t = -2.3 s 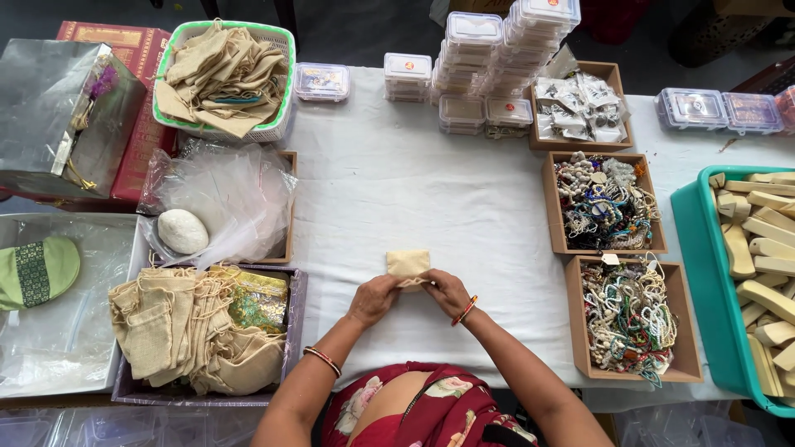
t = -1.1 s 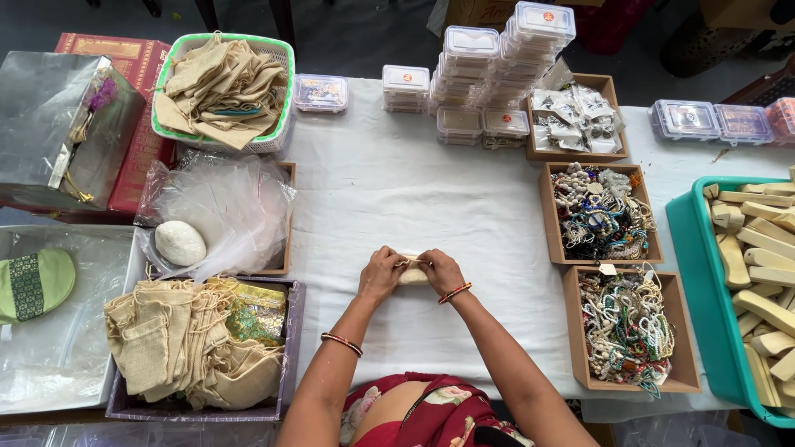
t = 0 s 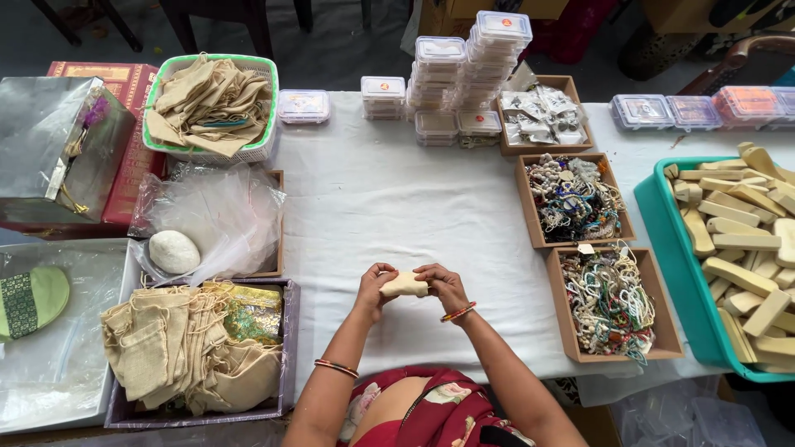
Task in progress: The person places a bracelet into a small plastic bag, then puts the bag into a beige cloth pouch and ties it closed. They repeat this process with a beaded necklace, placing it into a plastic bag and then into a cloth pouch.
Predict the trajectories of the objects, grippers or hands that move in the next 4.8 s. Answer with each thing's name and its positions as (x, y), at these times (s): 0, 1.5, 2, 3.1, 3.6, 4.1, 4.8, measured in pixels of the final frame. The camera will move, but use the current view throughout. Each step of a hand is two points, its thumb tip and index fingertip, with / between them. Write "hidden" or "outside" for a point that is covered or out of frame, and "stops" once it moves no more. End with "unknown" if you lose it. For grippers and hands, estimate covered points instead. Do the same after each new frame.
small beige cloth pouch: (404, 286) (502, 296) (502, 289) (457, 290) (449, 272) (445, 274) (427, 265)
left hand: (396, 271)/(393, 269) (490, 278)/(482, 277) (481, 269)/(486, 274) (435, 271)/(440, 270) (436, 275)/(433, 278) (420, 267)/(424, 271) (418, 266)/(402, 263)
right hand: (427, 280)/(419, 280) (504, 268)/(504, 249) (506, 258)/(496, 266) (474, 262)/(451, 272) (475, 255)/(463, 254) (468, 258)/(454, 261) (443, 272)/(440, 261)

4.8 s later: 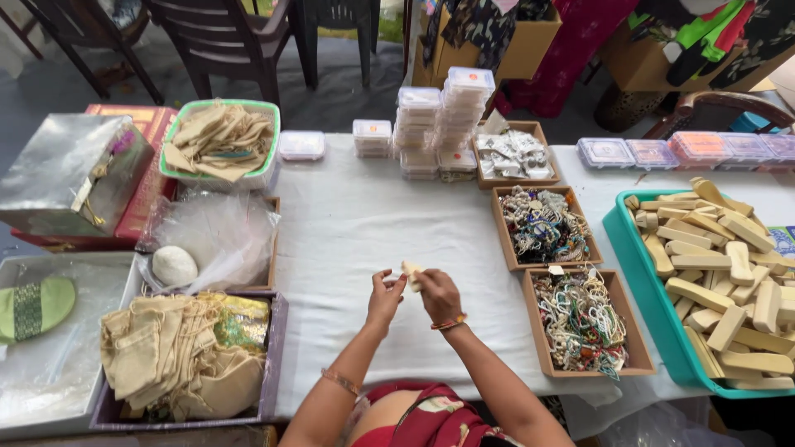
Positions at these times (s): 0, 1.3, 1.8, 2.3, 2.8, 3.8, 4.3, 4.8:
small beige cloth pouch: (411, 273) (422, 292) (421, 296) (419, 321) (439, 304) (438, 302) (423, 288) (437, 304)
small clear plastic box: hidden hidden hidden hidden hidden hidden (337, 309) (344, 262)
left hand: (402, 274)/(388, 273) (410, 308)/(411, 293) (415, 317)/(412, 296) (411, 317)/(409, 314) (201, 424)/(183, 432) outside (374, 296)/(371, 307) (355, 277)/(333, 257)
right hand: (425, 281)/(423, 269) (424, 308)/(416, 301) (429, 308)/(418, 306) (421, 321)/(420, 313) (442, 295)/(443, 289) (442, 293)/(445, 287) (434, 286)/(435, 284) (449, 303)/(445, 300)

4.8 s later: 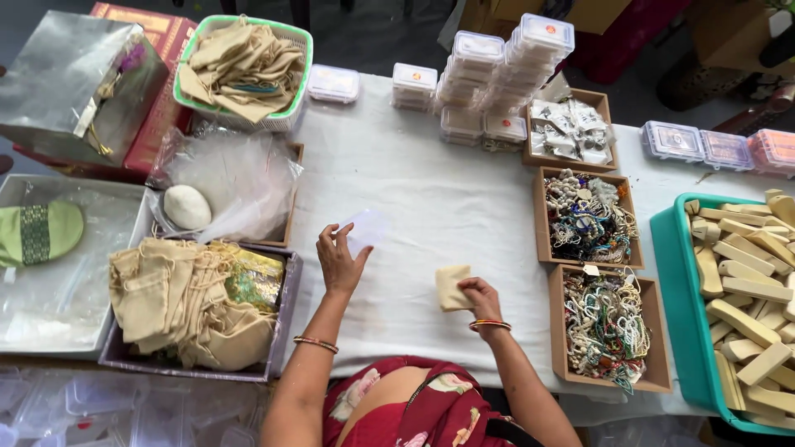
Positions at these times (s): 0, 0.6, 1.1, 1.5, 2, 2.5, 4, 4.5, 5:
small beige cloth pouch: (453, 287) (410, 262) (407, 276) (402, 279) (410, 279) (408, 267) hidden hidden hidden
small clear plastic box: (363, 232) (400, 252) (404, 263) (404, 265) (408, 269) (406, 265) (470, 36) (471, 31) (486, 41)
left hand: (373, 249)/(353, 225) (391, 278)/(386, 276) (394, 291)/(392, 281) (397, 291)/(397, 269) (398, 287)/(400, 270) (400, 294)/(403, 271) unknown
right hand: (466, 288)/(462, 284) (430, 267)/(426, 254) (408, 264)/(401, 257) (405, 269)/(403, 263) (416, 268)/(439, 262) (415, 294)/(417, 279) (468, 68)/(469, 36) (473, 60)/(472, 32) (437, 256)/(438, 230)

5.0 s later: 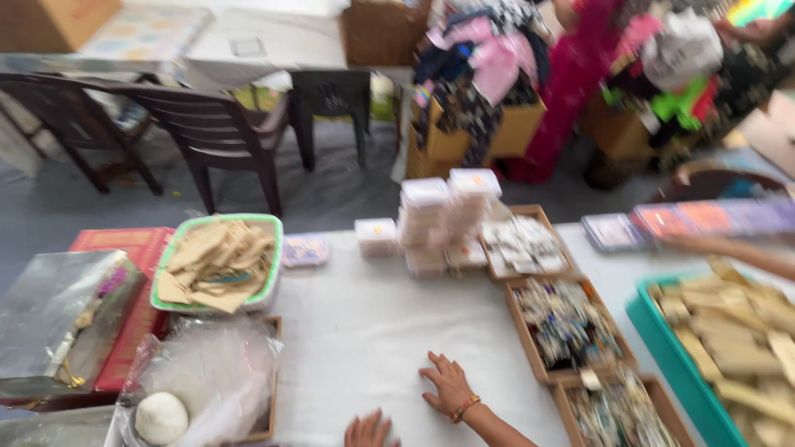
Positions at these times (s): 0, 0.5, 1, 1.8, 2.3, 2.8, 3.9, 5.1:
white beaded necklace string: hidden hidden (621, 420) (553, 430) (383, 391) (394, 406) (407, 398) (399, 397)
left hand: (400, 434)/(388, 412) outside/(381, 427) outside/(374, 439) outside (352, 446)/(329, 421) (341, 418)/(317, 391) (337, 420)/(306, 398) (339, 423)/(305, 399)
right hand: (425, 396)/(420, 366) (622, 396)/(624, 394) (581, 424)/(583, 421) (589, 390)/(579, 380) (478, 408)/(482, 385) (461, 376)/(452, 360) (375, 435)/(377, 395) (467, 383)/(479, 356)

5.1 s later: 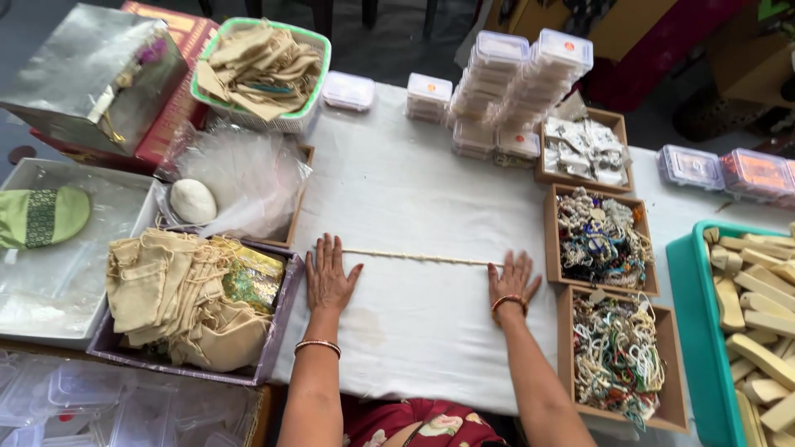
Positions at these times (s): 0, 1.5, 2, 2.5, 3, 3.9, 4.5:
white beaded necklace string: (420, 258) (422, 270) (424, 280) (422, 262) (417, 285) (413, 284) (413, 278)
left hand: (361, 263)/(335, 235) (336, 259)/(334, 250) (349, 256)/(343, 258) (386, 277)/(388, 290) (359, 272)/(358, 270) (371, 289)/(367, 274) (361, 282)/(363, 279)
right hand: (485, 268)/(504, 250) (448, 272)/(444, 267) (434, 277)/(422, 269) (445, 254)/(446, 243) (462, 287)/(467, 273) (450, 285)/(455, 277) (390, 288)/(402, 256)

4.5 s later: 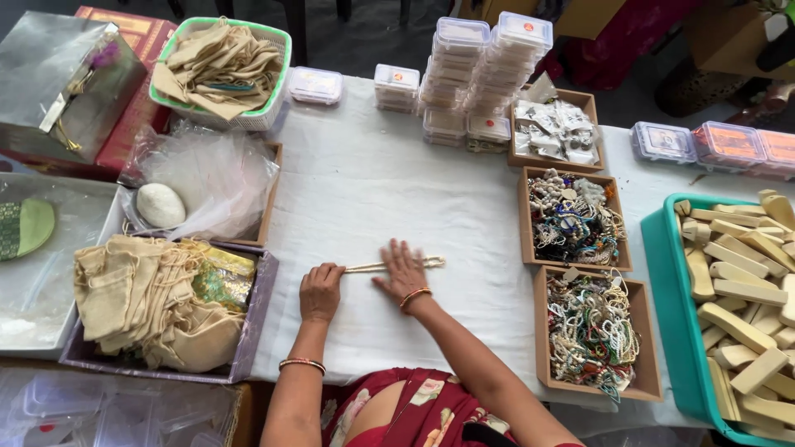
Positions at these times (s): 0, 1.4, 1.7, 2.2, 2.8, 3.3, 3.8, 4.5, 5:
white beaded necklace string: (393, 266) (394, 264) (383, 256) (391, 251) (390, 255) (395, 269) (422, 274) (399, 252) (403, 242)
left hand: (341, 273)/(342, 269) (345, 270)/(342, 269) (344, 272)/(341, 269) (345, 271)/(342, 267) (345, 273)/(340, 273) (342, 276)/(347, 268) (340, 277)/(344, 270) (444, 285)/(437, 253) (338, 232)/(315, 209)
right hand: (371, 278)/(383, 245) (403, 294)/(412, 258) (400, 253)/(411, 224) (362, 264)/(369, 229) (424, 243)/(431, 233) (426, 261)/(429, 257) (499, 251)/(506, 247) (449, 264)/(451, 253) (458, 259)/(458, 255)

